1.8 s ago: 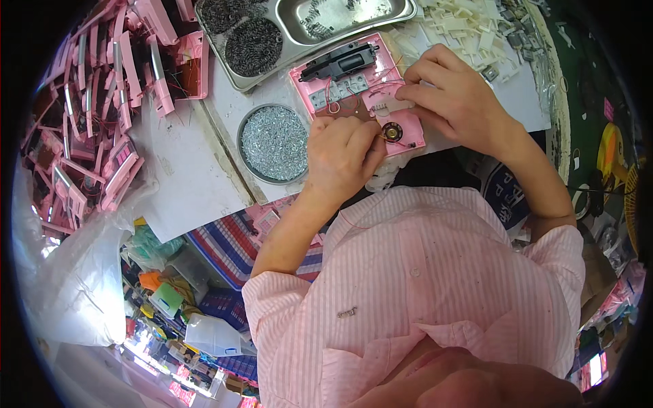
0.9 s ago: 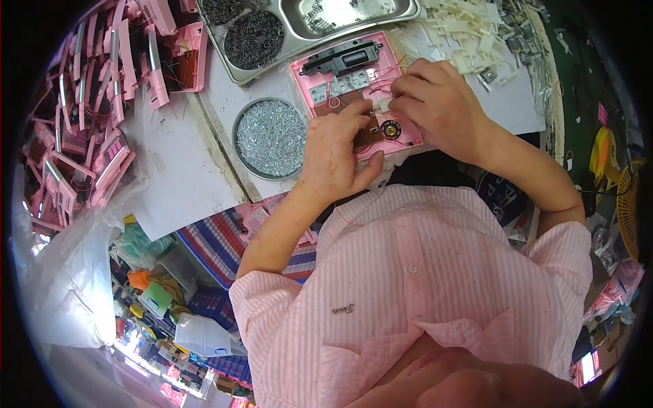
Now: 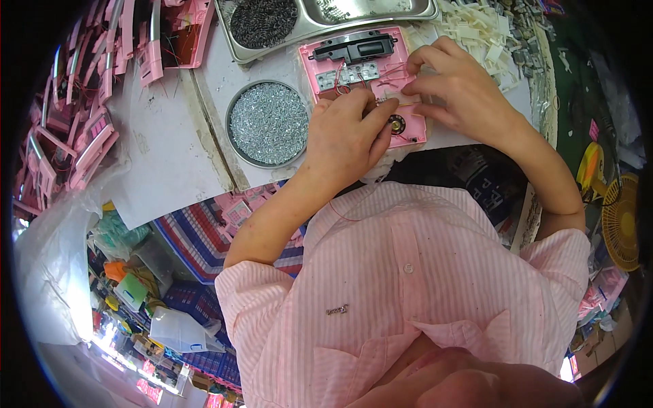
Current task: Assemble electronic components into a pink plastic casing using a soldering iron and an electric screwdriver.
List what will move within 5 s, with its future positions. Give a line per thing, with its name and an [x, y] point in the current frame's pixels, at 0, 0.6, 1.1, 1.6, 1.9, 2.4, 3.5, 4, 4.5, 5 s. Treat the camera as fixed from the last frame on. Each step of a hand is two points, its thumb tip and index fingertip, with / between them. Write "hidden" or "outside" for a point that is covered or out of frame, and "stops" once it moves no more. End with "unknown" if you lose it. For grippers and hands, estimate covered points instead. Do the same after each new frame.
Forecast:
small silver motor: hidden hidden hidden hidden hidden hidden [525, 59] [528, 81] [492, 122] [474, 119]
left hand: [385, 127]/[396, 105] [395, 112]/[391, 105] [390, 116]/[390, 110] [384, 127]/[388, 114] [387, 126]/[391, 111] [380, 143]/[390, 126] outside outside [463, 13]/[463, 4] [395, 142]/[401, 134]
right hand: [421, 101]/[411, 84] [422, 103]/[416, 85] [420, 108]/[419, 92] [423, 113]/[417, 97] [480, 38]/[476, 24] outside [516, 71]/[522, 45] [524, 93]/[529, 67] [493, 136]/[490, 110] [480, 127]/[475, 103]

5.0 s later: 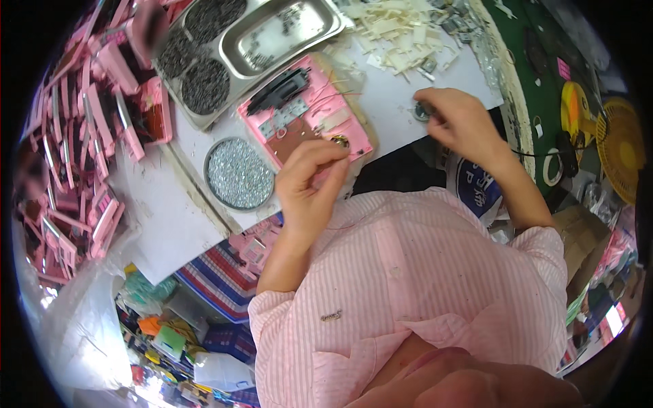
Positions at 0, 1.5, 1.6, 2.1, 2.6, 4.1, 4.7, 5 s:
small silver motor: [423, 109] [362, 164] [362, 159] [394, 105] [324, 94] hidden hidden [325, 93]
left hand: [344, 161]/[344, 152] [351, 169]/[344, 161] [354, 167]/[346, 159] [325, 103]/[321, 95] [292, 118]/[290, 115] [298, 128]/[292, 121] [305, 136]/[297, 131] [282, 133]/[256, 123]
right hand: [432, 115]/[418, 93] [372, 173]/[361, 162] [375, 168]/[363, 155] [401, 116]/[395, 93] [337, 96]/[324, 83] [307, 116]/[298, 109] [310, 115]/[303, 107] [326, 127]/[318, 119]

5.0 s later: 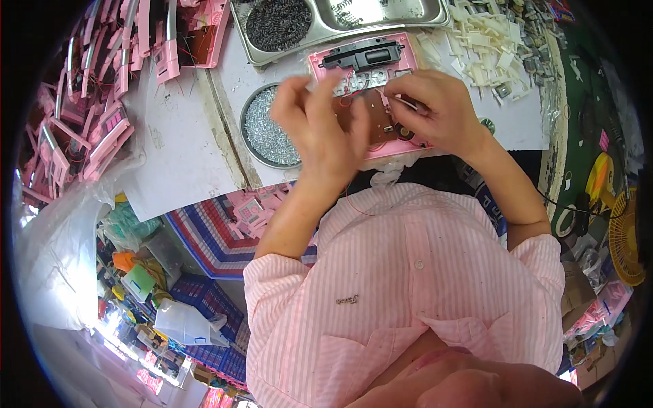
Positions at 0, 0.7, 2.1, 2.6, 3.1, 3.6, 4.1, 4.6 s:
black soldering iron: hidden hidden [489, 126] [480, 128] [487, 130] [490, 122] [479, 122] [481, 116]
left hand: [354, 97]/[338, 76] [375, 98]/[378, 104] [401, 87]/[398, 82] [399, 91]/[397, 84] [399, 88]/[396, 83] [402, 86]/[398, 79] [402, 84]/[397, 81] unknown
right hand: [395, 108]/[393, 97] [405, 118]/[394, 107] [483, 132]/[486, 111] [471, 134]/[474, 117] [479, 136]/[482, 122] [483, 130]/[487, 113] [469, 128]/[472, 112] [474, 129]/[475, 111]

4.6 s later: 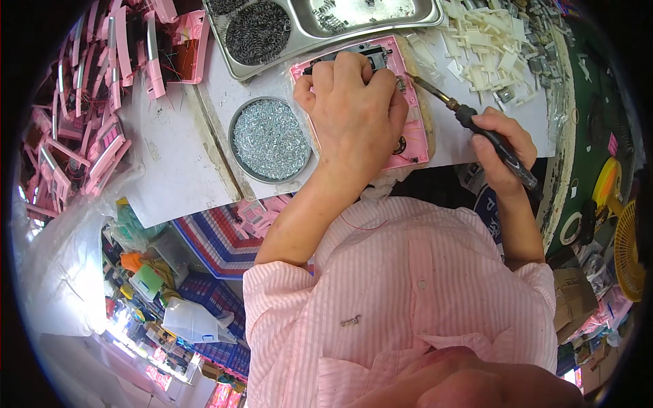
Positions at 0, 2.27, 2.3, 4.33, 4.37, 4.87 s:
black soldering iron: [480, 125] [406, 71] [406, 71] [448, 122] [448, 122] [454, 126]
right hand: [472, 140]/[473, 120] [385, 85]/[370, 41] [384, 86]/[369, 42] [433, 128]/[437, 108] [433, 128]/[437, 108] [440, 131]/[443, 115]

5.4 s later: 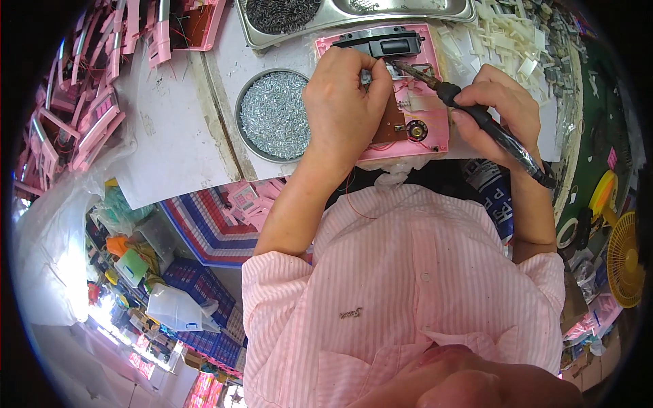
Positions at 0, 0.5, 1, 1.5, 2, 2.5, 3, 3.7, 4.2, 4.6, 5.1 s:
black soldering iron: [472, 111] [472, 112] [478, 115] [488, 123] [507, 131] [535, 143] [527, 136] [524, 165] [500, 164] [502, 164] [507, 166]
left hand: [379, 66]/[372, 71] [379, 67]/[371, 72] [383, 63]/[372, 69] [383, 62]/[370, 69] [375, 66]/[365, 60] [423, 121]/[427, 114] [422, 122]/[427, 113] [407, 124]/[407, 111] [405, 122]/[405, 111] [405, 123]/[406, 112] [413, 125]/[418, 118]
right hand: [454, 112]/[460, 95] [452, 112]/[460, 95] [458, 116]/[468, 98] [469, 120]/[479, 104] [491, 128]/[504, 116] [526, 146]/[541, 132] [516, 140]/[531, 126] [513, 165]/[522, 154] [484, 164]/[492, 152] [490, 164]/[497, 152] [494, 168]/[504, 156]

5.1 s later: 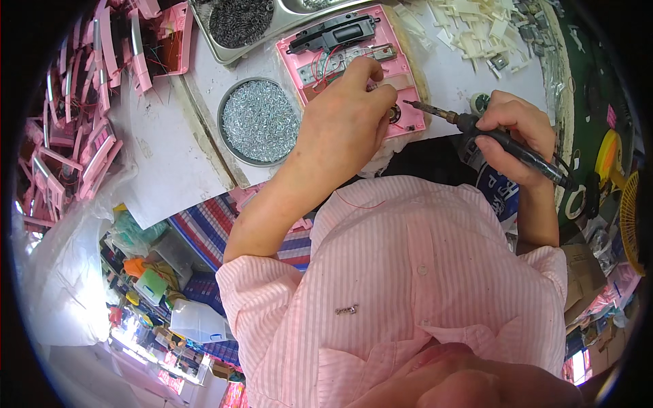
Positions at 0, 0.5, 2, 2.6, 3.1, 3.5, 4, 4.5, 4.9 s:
left hand: [386, 109]/[389, 101] [389, 115]/[389, 98] [379, 121]/[381, 99] [351, 69]/[363, 53] [347, 68]/[347, 61] [340, 82]/[335, 64] [323, 64]/[316, 58] stops
right hand: [478, 139]/[484, 124] [466, 140]/[472, 126] [419, 126]/[415, 105] [406, 55]/[413, 48] [395, 49]/[405, 43] [397, 54]/[410, 49] [483, 57]/[483, 51] [381, 86]/[370, 55] [383, 89]/[375, 63]

